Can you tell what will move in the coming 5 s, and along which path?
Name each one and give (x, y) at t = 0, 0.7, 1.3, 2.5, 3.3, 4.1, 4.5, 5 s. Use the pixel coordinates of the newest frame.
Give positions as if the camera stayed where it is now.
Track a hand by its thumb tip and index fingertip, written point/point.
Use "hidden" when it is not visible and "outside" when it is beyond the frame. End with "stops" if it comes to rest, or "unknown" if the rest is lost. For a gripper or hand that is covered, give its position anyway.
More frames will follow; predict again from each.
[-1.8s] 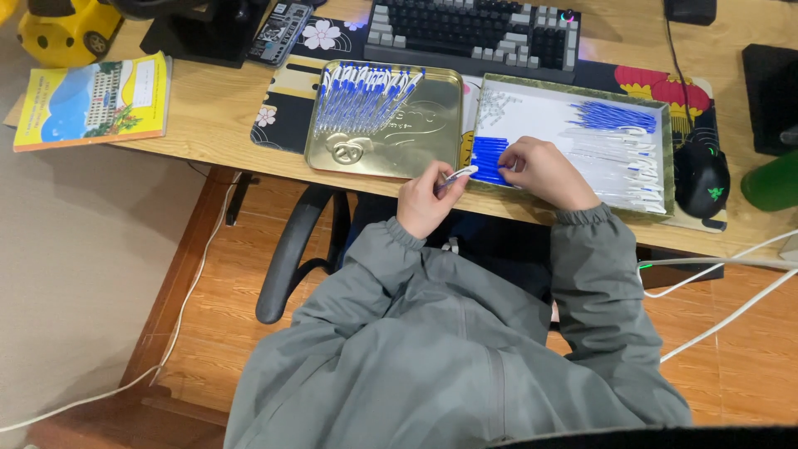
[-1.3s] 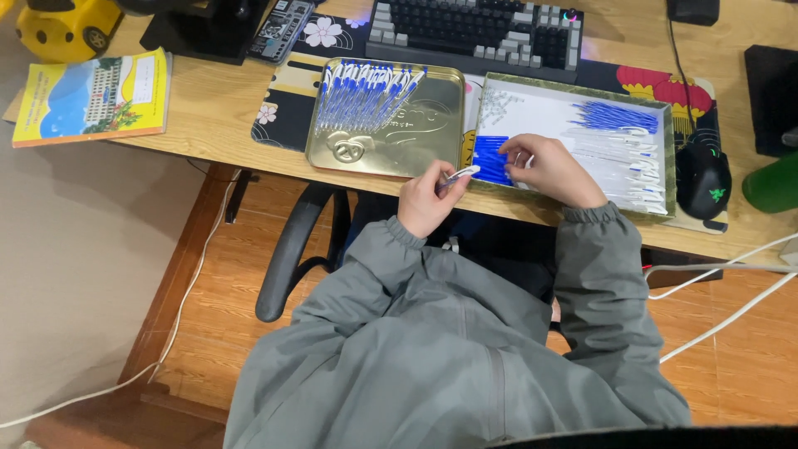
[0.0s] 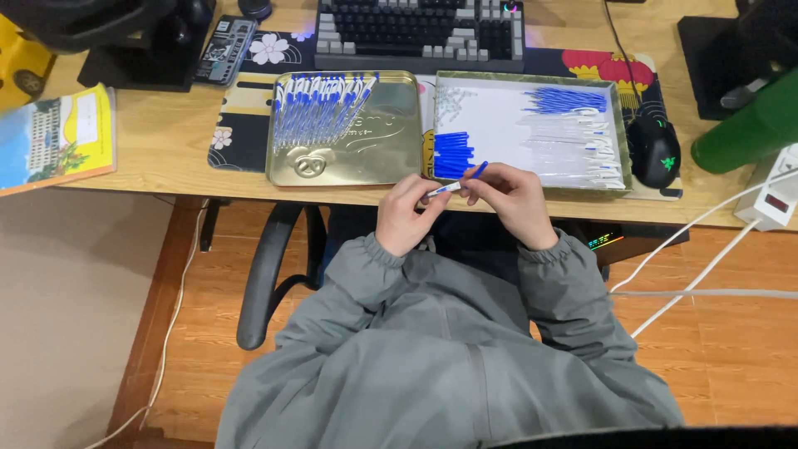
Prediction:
clear pen with white clip: (430, 195) (434, 196) (431, 194) (430, 191) (431, 181) (425, 176) stops
blue pen plunger: (478, 172) (474, 172) (477, 174) (457, 183) (459, 171) (457, 165) stops
left hand: (449, 194)/(442, 192) (451, 198)/(445, 189) (448, 195)/(445, 185) (443, 193)/(442, 182) (437, 185)/(436, 173) (428, 179)/(431, 167) (425, 177)/(425, 166) (425, 177)/(423, 167)
right hand: (467, 184)/(465, 174) (460, 181)/(466, 176) (455, 181)/(457, 178) (461, 182)/(457, 177) (466, 170)/(467, 167) (476, 183)/(462, 165) (477, 176)/(464, 162) (473, 182)/(461, 158)

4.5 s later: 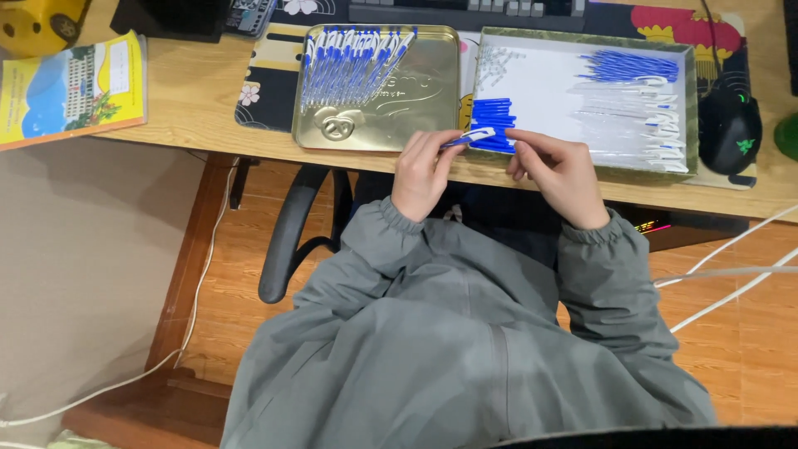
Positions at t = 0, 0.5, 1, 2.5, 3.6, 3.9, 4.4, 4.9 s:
clear pen with white clip: (455, 142) (456, 142) (461, 146) (477, 141) (510, 144) (514, 145) (509, 146) (520, 150)
blue pen plunger: (493, 131) (492, 130) (498, 137) (517, 130) (549, 140) (554, 140) (547, 142) (562, 144)
left hand: (460, 146)/(461, 134) (459, 146)/(459, 134) (465, 149)/(469, 129) (481, 145)/(481, 126) (508, 151)/(517, 133) (508, 150)/(515, 137) (508, 151)/(512, 129) (512, 154)/(521, 142)
right hand: (518, 147)/(505, 131) (514, 154)/(502, 127) (516, 165)/(499, 139) (516, 153)/(511, 174) (531, 214)/(532, 155) (528, 238)/(528, 179) (533, 216)/(551, 139) (520, 275)/(496, 226)

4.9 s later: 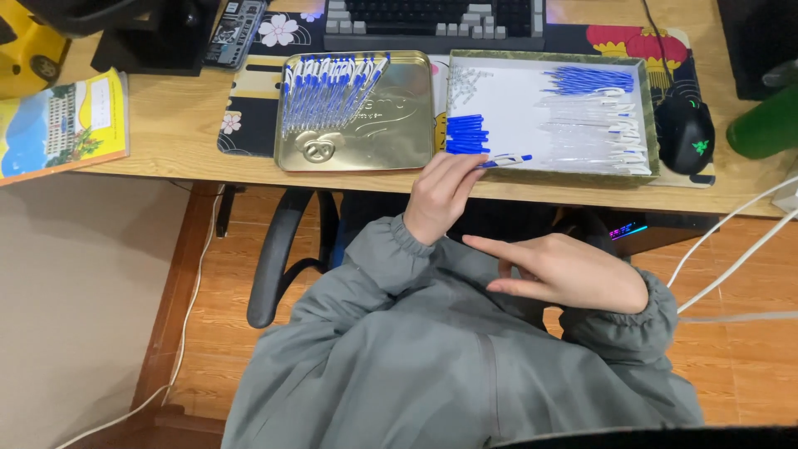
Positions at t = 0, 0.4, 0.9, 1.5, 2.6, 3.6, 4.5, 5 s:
clear pen with white clip: (485, 165) (308, 93) (284, 93) (289, 96) (289, 96) (289, 96) hidden hidden
left hand: (481, 169)/(487, 157) (324, 113)/(322, 80) (298, 94)/(295, 90) (392, 133)/(395, 124) (428, 177)/(429, 138) (429, 180)/(437, 147) (369, 152)/(382, 117) (379, 153)/(393, 122)
right hand: (496, 283)/(470, 237) (489, 273)/(467, 220) (486, 269)/(464, 220) (569, 139)/(568, 134) (582, 143)/(581, 136) (579, 145)/(579, 142) (458, 99)/(456, 101) (456, 104)/(458, 105)

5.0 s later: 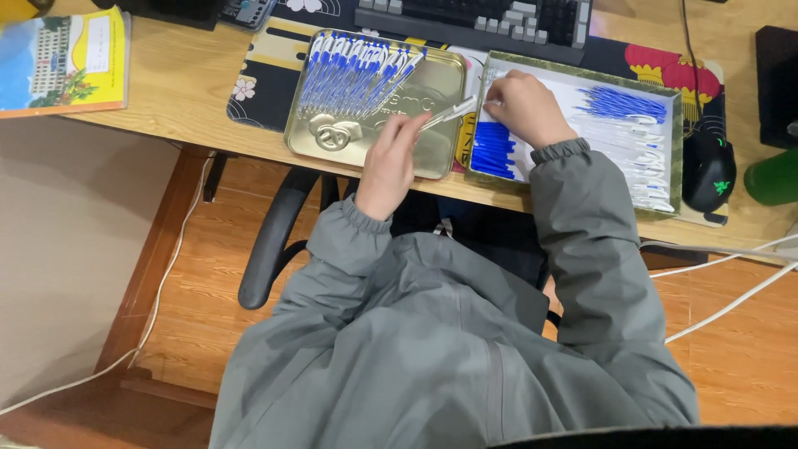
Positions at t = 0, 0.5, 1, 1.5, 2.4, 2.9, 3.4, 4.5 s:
clear pen barrel with white clip: (440, 118) (443, 117) (463, 148) (496, 169) (482, 173) (485, 172) (488, 173) (477, 162)
small metal spring: hidden hidden hidden (542, 158) (520, 162) (521, 161) hidden hidden
left hand: (405, 145)/(427, 114) (410, 141)/(429, 114) (454, 162)/(455, 147) (478, 178)/(501, 160) (477, 182)/(488, 163) (477, 182)/(490, 164) (478, 181)/(490, 165) (471, 172)/(479, 154)
right hand: (489, 104)/(490, 105) (501, 92)/(503, 97) (589, 102)/(569, 88) (536, 160)/(540, 153) (514, 166)/(518, 161) (514, 170)/(518, 159) (532, 161)/(529, 150) (642, 84)/(644, 77)

